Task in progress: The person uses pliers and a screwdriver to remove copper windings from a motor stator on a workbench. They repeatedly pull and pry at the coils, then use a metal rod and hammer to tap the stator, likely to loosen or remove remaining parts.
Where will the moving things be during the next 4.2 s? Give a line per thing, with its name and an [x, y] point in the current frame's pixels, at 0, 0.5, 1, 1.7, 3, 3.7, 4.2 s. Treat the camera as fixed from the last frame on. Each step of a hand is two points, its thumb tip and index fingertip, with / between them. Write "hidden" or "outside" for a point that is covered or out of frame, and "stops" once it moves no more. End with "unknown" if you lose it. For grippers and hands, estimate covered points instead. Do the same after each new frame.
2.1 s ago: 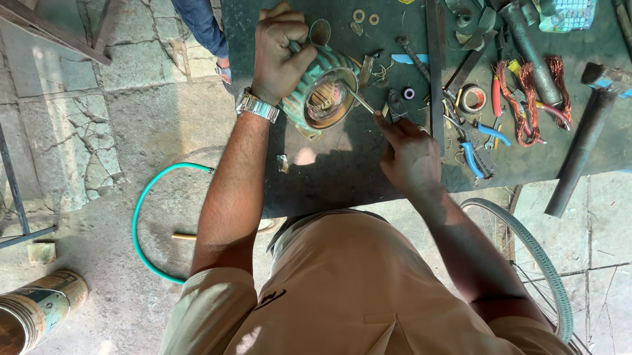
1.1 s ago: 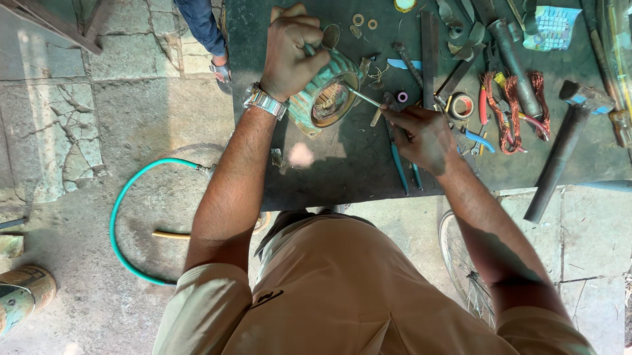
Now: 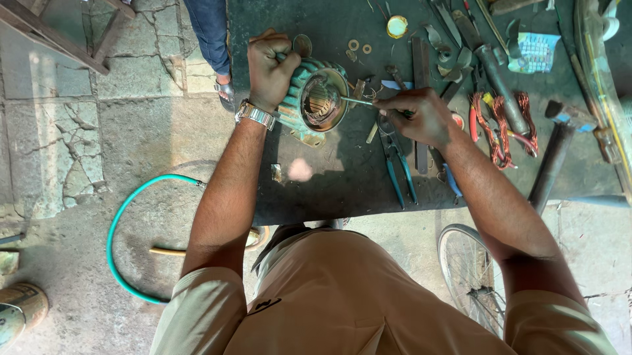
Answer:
green finned motor stator: [312, 98] [309, 100] [328, 102] [323, 92] [363, 110] [363, 129] [357, 139]
green-handled screwdriver: [381, 106] [371, 121] [372, 150] [365, 151] [462, 118] [482, 116] [482, 116]
small blue-handled pliers: [451, 176] [451, 176] [451, 176] [451, 176] [451, 176] [479, 146] [477, 143]
left hand: [293, 54]/[279, 64] [291, 51]/[275, 58] [330, 71]/[317, 75] [309, 54]/[299, 58] [376, 119]/[358, 97] [368, 103]/[354, 77] [348, 127]/[344, 117]
right hand: [388, 115]/[377, 105] [366, 123]/[363, 112] [376, 150]/[361, 134] [364, 151]/[357, 129] [464, 142]/[464, 126] [456, 154]/[463, 141] [449, 159]/[451, 149]

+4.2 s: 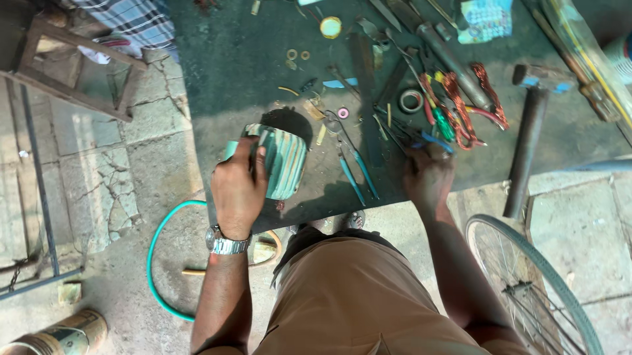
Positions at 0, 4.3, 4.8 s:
green finned motor stator: [274, 161] [254, 112] [254, 116]
small blue-handled pliers: [425, 141] [417, 129] [417, 129]
ribbed metal rod: [354, 94] [297, 179] [289, 171]
left hand: [260, 151]/[255, 143] [227, 71]/[222, 77] [224, 71]/[222, 71]
right hand: [410, 160]/[409, 149] [317, 231]/[316, 211] [301, 213]/[302, 193]

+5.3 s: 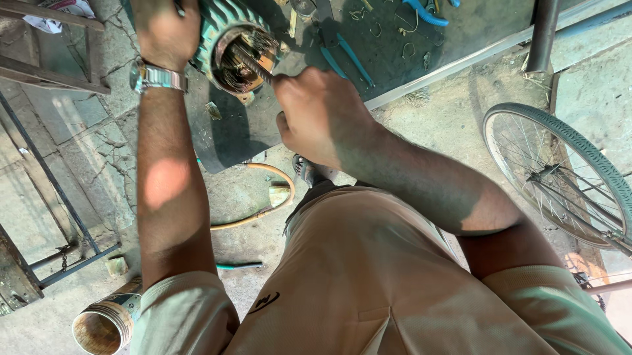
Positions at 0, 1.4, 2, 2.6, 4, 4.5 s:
green finned motor stator: [235, 47] [262, 54] [254, 58] [243, 62] [239, 44] [233, 45]
ribbed metal rod: [270, 79] [363, 83] [369, 75] [359, 80] [359, 48] [343, 39]
steel-handled hammer: [545, 20] [545, 20] outside [568, 74] [532, 128] [524, 115]
left hand: outside [340, 95]/[331, 73] [341, 79]/[336, 68] [332, 81]/[323, 69] [332, 57]/[320, 45] [318, 49]/[310, 38]
right hand: [288, 116]/[293, 101] [408, 61]/[397, 48] outside [557, 51]/[562, 51] [491, 120]/[515, 100] [492, 116]/[513, 94]

